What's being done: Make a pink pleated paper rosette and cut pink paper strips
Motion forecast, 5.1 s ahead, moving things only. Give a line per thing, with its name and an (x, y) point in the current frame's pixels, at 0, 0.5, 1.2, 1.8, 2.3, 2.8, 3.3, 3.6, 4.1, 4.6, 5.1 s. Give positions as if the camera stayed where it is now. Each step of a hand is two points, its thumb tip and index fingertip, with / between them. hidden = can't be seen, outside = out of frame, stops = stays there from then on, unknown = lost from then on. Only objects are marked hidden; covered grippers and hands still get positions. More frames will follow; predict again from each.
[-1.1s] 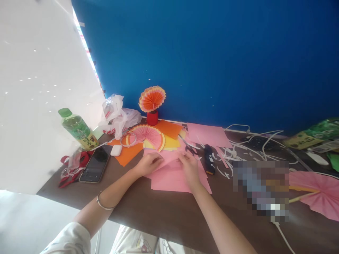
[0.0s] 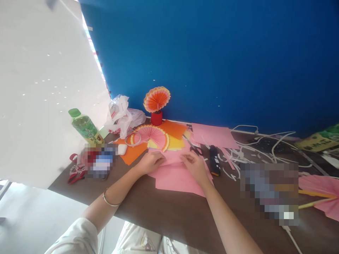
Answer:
folded pink paper strip: (173, 157) (173, 158) (173, 158) (174, 159) (173, 159) (171, 161) (170, 161) (170, 162) (167, 168) (163, 162) (160, 157)
left hand: (163, 160)/(165, 162) (164, 161)/(165, 164) (165, 160)/(165, 163) (166, 162)/(165, 165) (167, 160)/(167, 164) (168, 161)/(168, 165) (168, 159)/(167, 164) (169, 158)/(167, 163) (167, 155)/(161, 162) (157, 145)/(162, 149) (152, 142)/(158, 144)
right hand: (180, 156)/(181, 157) (181, 155)/(182, 157) (181, 155)/(182, 157) (184, 153)/(183, 157) (178, 156)/(180, 160) (177, 155)/(177, 159) (173, 158)/(174, 160) (171, 158)/(176, 166) (167, 163)/(173, 171) (169, 163)/(170, 171) (172, 164)/(169, 168)

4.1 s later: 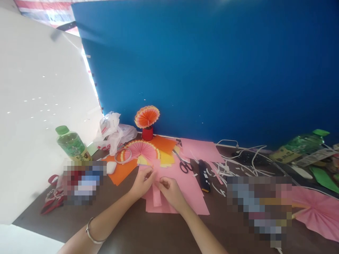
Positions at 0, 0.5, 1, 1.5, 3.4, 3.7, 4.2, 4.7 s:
folded pink paper strip: (156, 186) (152, 179) (150, 174) (158, 167) (168, 164) (168, 164) (167, 163) (168, 161)
white earbud case: (111, 167) (111, 167) (111, 167) (111, 167) (142, 168) (146, 173) (145, 174) (143, 169)
left hand: (156, 171)/(150, 179) (146, 162)/(152, 165) (141, 159)/(148, 160) (131, 156)/(137, 155) (143, 160)/(145, 163) (147, 165)/(147, 167) (147, 166)/(146, 169) (143, 163)/(144, 162)
right hand: (156, 180)/(163, 189) (158, 181)/(159, 189) (161, 181)/(159, 186) (170, 175)/(167, 180) (146, 173)/(147, 167) (152, 173)/(149, 167) (148, 177)/(144, 166) (163, 171)/(158, 165)

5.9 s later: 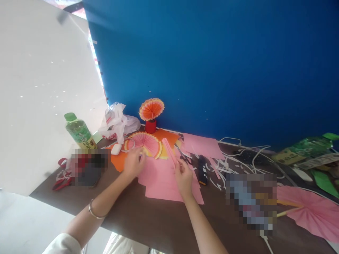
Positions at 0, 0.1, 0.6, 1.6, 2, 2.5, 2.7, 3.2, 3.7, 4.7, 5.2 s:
folded pink paper strip: (171, 154) (168, 155) (156, 156) (166, 163) (166, 162) (165, 163) (165, 163) (164, 163) stops
left hand: (145, 153)/(145, 150) (159, 159)/(159, 157) (154, 152)/(155, 156) (158, 157)/(158, 158) (158, 161)/(159, 156) (156, 161)/(159, 160) (157, 161)/(159, 160) (161, 167)/(163, 166) (162, 165)/(163, 165) (161, 160)/(161, 164) (161, 159)/(161, 157)
right hand: (178, 162)/(175, 159) (175, 162)/(173, 159) (168, 163)/(168, 164) (178, 161)/(178, 162) (174, 164)/(174, 164) (175, 164)/(175, 164) (176, 164)/(176, 164) (170, 168)/(169, 168) (170, 168)/(165, 165) (167, 167)/(165, 169) (166, 167)/(165, 169)

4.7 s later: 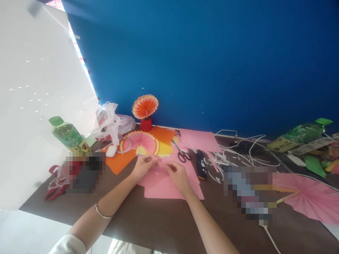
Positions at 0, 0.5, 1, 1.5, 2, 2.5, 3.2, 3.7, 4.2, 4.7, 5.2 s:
left hand: (158, 158)/(158, 162) (158, 157)/(158, 155) (158, 157)/(158, 161) (162, 163)/(160, 161) (162, 164)/(162, 162) (160, 161)/(160, 161) (161, 163)/(160, 162) (162, 164)/(162, 161) (160, 162)/(160, 159) (158, 159)/(158, 157) (146, 149)/(152, 152)
right hand: (164, 165)/(163, 167) (163, 165)/(163, 167) (163, 166)/(160, 167) (162, 166)/(161, 171) (162, 166)/(161, 171) (163, 167)/(163, 173) (162, 168)/(160, 170) (162, 167)/(161, 170) (163, 166)/(162, 170) (163, 166)/(163, 171) (165, 165)/(166, 173)

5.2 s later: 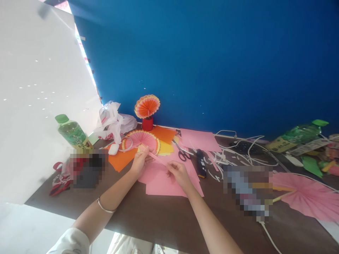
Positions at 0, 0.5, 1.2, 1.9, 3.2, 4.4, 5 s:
left hand: (148, 147)/(154, 150) (155, 153)/(158, 154) (161, 159)/(162, 159) (163, 159)/(163, 163) (161, 157)/(162, 164) (162, 150)/(167, 155) (154, 146)/(159, 151)
right hand: (166, 163)/(167, 171) (166, 163)/(165, 164) (166, 164)/(164, 164) (167, 168)/(164, 168) (162, 169)/(162, 169) (171, 160)/(168, 162) (171, 160)/(170, 165)

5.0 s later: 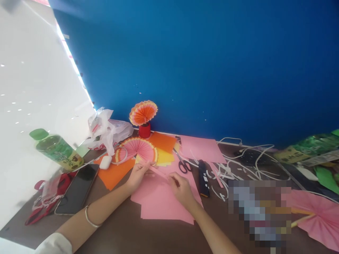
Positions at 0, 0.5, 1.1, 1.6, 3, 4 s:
folded pink paper strip: (158, 173) (160, 169) (160, 164) (159, 164) (158, 168) (162, 167)
left hand: (150, 161)/(156, 165) (149, 159)/(153, 162) (149, 158)/(153, 161) (146, 154)/(151, 164) (155, 168)/(152, 167) (155, 167)/(156, 172)
right hand: (169, 177)/(168, 183) (170, 167)/(171, 173) (167, 163)/(166, 167) (167, 163)/(167, 168) (164, 168)/(164, 167) (173, 160)/(172, 167)

